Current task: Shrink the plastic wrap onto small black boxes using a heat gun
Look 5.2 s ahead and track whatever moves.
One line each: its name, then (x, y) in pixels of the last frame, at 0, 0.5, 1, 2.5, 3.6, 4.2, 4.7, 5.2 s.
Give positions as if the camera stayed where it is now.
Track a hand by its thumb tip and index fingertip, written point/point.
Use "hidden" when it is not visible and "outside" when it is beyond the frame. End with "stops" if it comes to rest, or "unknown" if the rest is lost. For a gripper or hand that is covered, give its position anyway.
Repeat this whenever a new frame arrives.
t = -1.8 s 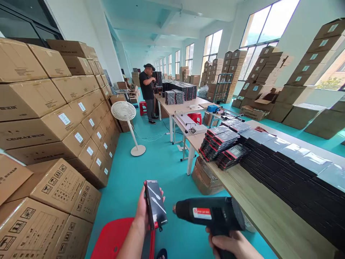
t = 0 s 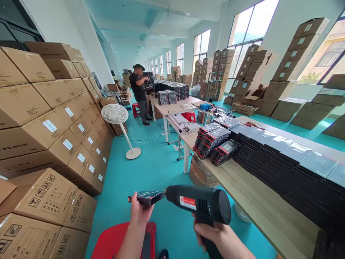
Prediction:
black heat gun: (201, 202) (210, 202) (213, 203) (203, 195) (197, 197) (191, 237) (183, 203) (183, 194)
small black plastic-wrapped box: (147, 197) (145, 200) (153, 198) (159, 197) (153, 198) (151, 209) (155, 220) (155, 219)
left hand: (139, 192)/(143, 191) (141, 194)/(148, 188) (148, 195)/(148, 189) (154, 201)/(153, 194) (150, 199)/(149, 193) (147, 196)/(152, 193) (154, 195)/(162, 196) unknown
right hand: (199, 226)/(196, 227) (207, 223)/(201, 222) (210, 223)/(205, 222) (201, 215)/(199, 212) (198, 223)/(195, 218) outside (193, 229)/(190, 223) (188, 219)/(185, 213)

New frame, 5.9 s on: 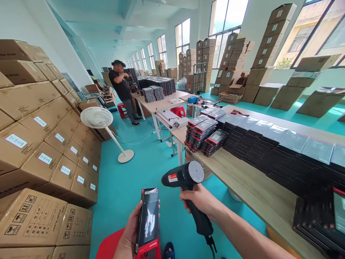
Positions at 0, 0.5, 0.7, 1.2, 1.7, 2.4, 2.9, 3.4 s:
black heat gun: (184, 178) (187, 193) (174, 204) (187, 193) (176, 183) (179, 227) (166, 224) (168, 189)
small black plastic-wrapped box: (148, 220) (138, 212) (135, 211) (147, 216) (145, 217) (133, 221) (140, 221) (141, 205)
left hand: (145, 201)/(155, 199) (129, 204)/(137, 198) (129, 206)/(138, 199) (148, 207)/(148, 200) (140, 211)/(142, 207) (125, 204)/(135, 204) (134, 207)/(142, 203) (138, 212)/(138, 207)
right hand: (179, 199)/(179, 194) (187, 219)/(186, 214) (180, 232)/(178, 225) (186, 217)/(184, 212) (179, 203)/(178, 199) (197, 254)/(189, 242) (182, 242)/(179, 233) (165, 215)/(165, 210)

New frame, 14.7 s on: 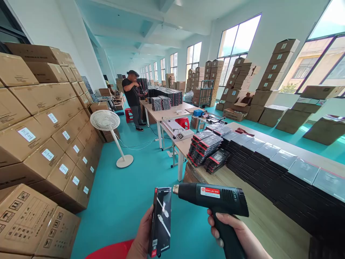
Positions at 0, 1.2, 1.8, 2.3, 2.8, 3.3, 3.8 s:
black heat gun: (216, 198) (184, 240) (192, 198) (190, 234) (197, 217) (191, 213) (192, 220)
small black plastic-wrapped box: (161, 221) (156, 212) (155, 215) (152, 210) (143, 205) (139, 205) (138, 207)
left hand: (157, 204)/(167, 208) (150, 201)/(159, 198) (149, 202)/(158, 202) (145, 200)/(157, 197) (132, 198)/(142, 191) (132, 201)/(139, 196) (129, 203)/(136, 196)
right hand: (214, 211)/(209, 213) outside/(201, 257) (200, 224)/(199, 219) outside (193, 252)/(189, 247) (191, 239)/(189, 238) (194, 245)/(191, 242)

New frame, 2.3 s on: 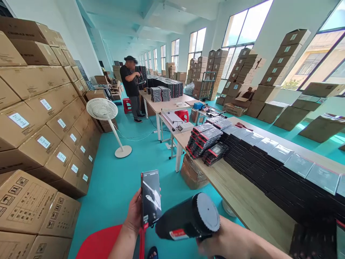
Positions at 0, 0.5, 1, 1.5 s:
black heat gun: (189, 219) (196, 205) (190, 200) (191, 207)
small black plastic-wrapped box: (151, 197) (142, 193) (138, 193) (138, 194)
left hand: (145, 188)/(156, 185) (132, 186)/(141, 180) (131, 188)/(138, 184) (129, 190)/(136, 184)
right hand: (204, 244)/(204, 241) (192, 235)/(187, 231) (189, 224)/(187, 223) (192, 229)/(189, 226)

